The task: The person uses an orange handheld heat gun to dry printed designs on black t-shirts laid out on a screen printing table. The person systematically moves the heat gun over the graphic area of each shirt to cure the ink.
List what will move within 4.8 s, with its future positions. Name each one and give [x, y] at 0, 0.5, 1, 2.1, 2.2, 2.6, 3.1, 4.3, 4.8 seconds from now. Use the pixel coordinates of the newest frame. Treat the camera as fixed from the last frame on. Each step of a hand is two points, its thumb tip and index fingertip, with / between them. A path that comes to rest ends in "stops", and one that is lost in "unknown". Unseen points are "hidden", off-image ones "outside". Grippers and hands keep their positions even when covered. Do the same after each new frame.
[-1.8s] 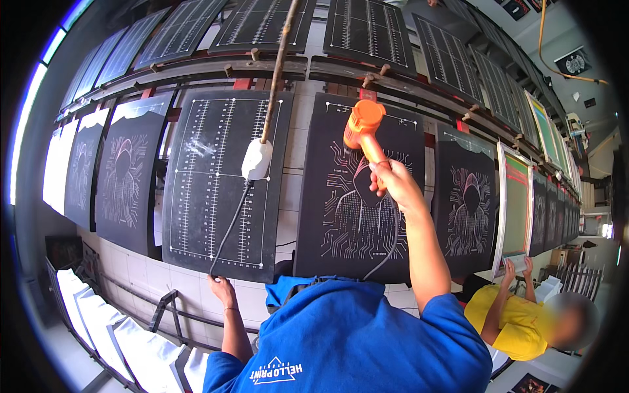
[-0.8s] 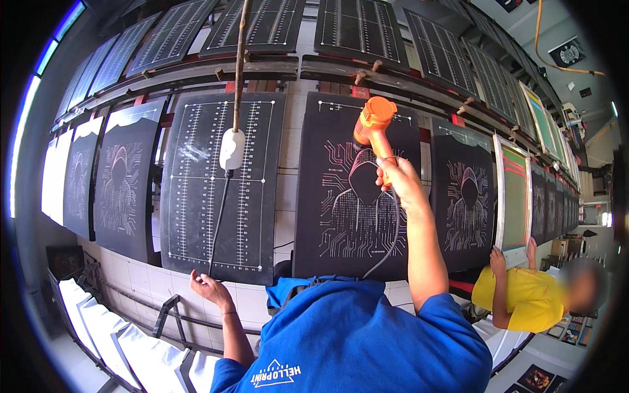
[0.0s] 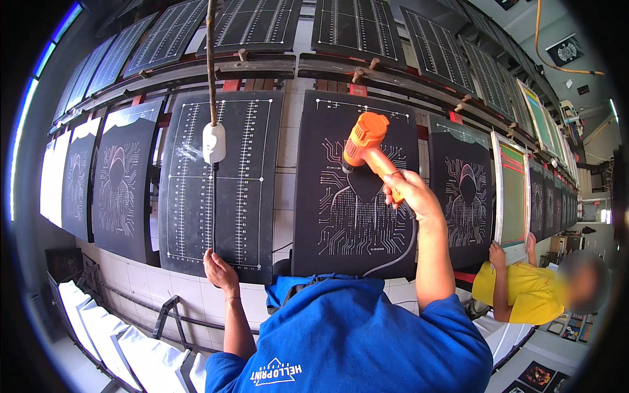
orange heat gun: [369, 146] [388, 132] [396, 143] [357, 153] [349, 154] [341, 167] [351, 181] [363, 193] [374, 203]
power cord with white socket: [213, 143] [227, 148] [202, 141] [209, 139] [213, 139] [215, 138] [215, 137] [216, 135] [213, 132]
right hand: [386, 177]/[385, 183] [399, 157]/[395, 165] [405, 172]/[405, 181] [372, 188]/[372, 193] [367, 186]/[368, 191] [360, 202]/[362, 205] [372, 213]/[371, 217] [384, 227]/[382, 232] [385, 241]/[383, 244]

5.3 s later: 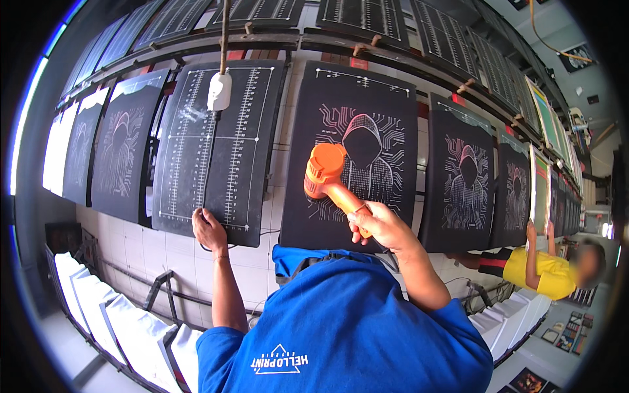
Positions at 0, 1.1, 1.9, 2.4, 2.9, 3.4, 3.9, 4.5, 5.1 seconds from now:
orange heat gun: [328, 178] [361, 189] [507, 163] [484, 133] [479, 130] [487, 137] [491, 136] [494, 138] [495, 145]
power cord with white socket: [219, 92] [200, 92] [241, 154] [278, 131] [288, 141] [273, 138] [288, 141] [279, 139] [276, 139]
left hand: [204, 210]/[199, 209] [200, 208]/[197, 205] [295, 255]/[282, 249] [318, 241]/[301, 241] stops
right hand: [350, 216]/[349, 218] [368, 234]/[360, 223] [512, 190]/[503, 196] [491, 153]/[485, 158] [486, 152]/[481, 158] [493, 159]/[489, 165] [495, 158]/[490, 163] [499, 160]/[495, 165] [501, 167]/[497, 172]

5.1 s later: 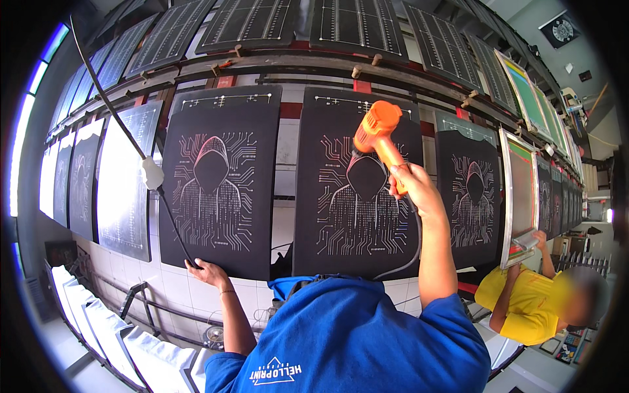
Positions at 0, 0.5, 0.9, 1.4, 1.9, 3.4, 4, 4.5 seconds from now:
orange heat gun: [378, 134] [393, 133] [398, 130] [368, 146] [358, 155] [355, 172] [334, 196] [366, 178]
right hand: [394, 166]/[392, 175] [400, 168]/[399, 175] [407, 160]/[405, 169] [388, 178]/[386, 187] [379, 189]/[378, 197] [376, 208]/[375, 212] [359, 232]/[359, 236] [374, 218]/[371, 220]

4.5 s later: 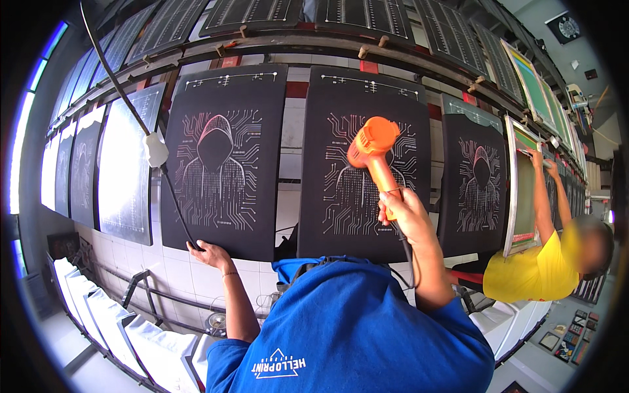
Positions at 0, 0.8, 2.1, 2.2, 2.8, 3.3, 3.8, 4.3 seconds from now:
orange heat gun: [374, 152] [364, 171] [341, 228] [345, 224] [403, 245] [459, 269] [524, 206] [516, 134]
power cord with white socket: [155, 149] [155, 147] [153, 150] [156, 147] [138, 146] [236, 180] [260, 165] [318, 133]
left hand: [197, 242]/[187, 243] [197, 242]/[188, 242] [197, 241]/[186, 242] [198, 241]/[187, 241] [202, 242]/[196, 238] [322, 263]/[307, 254] [337, 250]/[324, 244] [335, 251]/[320, 248]
right hand: [382, 193]/[379, 196] [386, 208]/[383, 213] [358, 270]/[354, 263] [359, 268]/[355, 261] [414, 289]/[407, 267] [464, 301]/[465, 281] [528, 238]/[520, 234] [523, 153]/[514, 158]

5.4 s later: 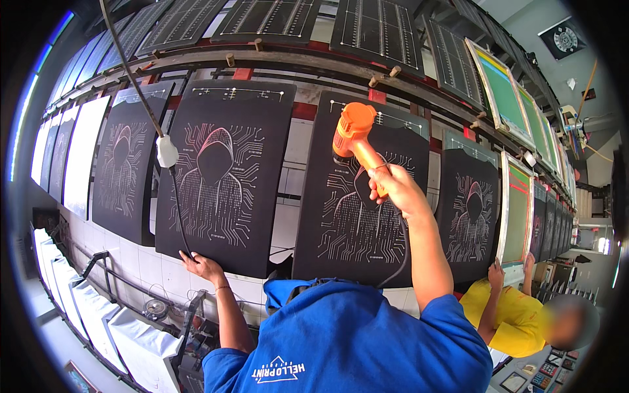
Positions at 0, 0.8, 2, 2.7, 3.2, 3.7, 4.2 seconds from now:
orange heat gun: [355, 137] [379, 131] [409, 142] [402, 151] [384, 157] [354, 158] [365, 171]
left hand: [192, 254]/[180, 252] [247, 228]/[245, 216] [234, 229]/[235, 219] [270, 325]/[268, 325] [275, 344]/[280, 328] [279, 338]/[279, 322] [268, 299]/[270, 296]
right hand: [370, 171]/[371, 179] [389, 165]/[387, 173] [413, 171]/[409, 180] [411, 184]/[407, 190] [397, 194]/[395, 200] [372, 197]/[370, 202] [383, 209]/[380, 214]

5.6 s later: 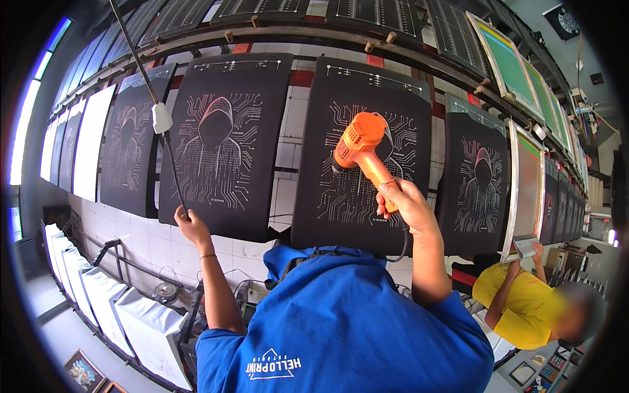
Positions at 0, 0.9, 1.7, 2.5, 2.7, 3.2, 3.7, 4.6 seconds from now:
orange heat gun: [362, 148] [377, 161] [331, 182] [369, 155] [380, 162] [357, 174] [353, 176] [355, 186]
power cord with white socket: [161, 118] [167, 126] [174, 121] [182, 128] [182, 124] [189, 126] [182, 126] [182, 125]
left hand: [190, 210]/[183, 207] [209, 207]/[203, 209] stops
right hand: [382, 184]/[380, 190] [390, 202]/[388, 204] [354, 226]/[354, 225] [365, 200]/[366, 195] [365, 208]/[366, 204] [349, 220]/[348, 212] [345, 222]/[345, 212] [350, 235]/[353, 227]

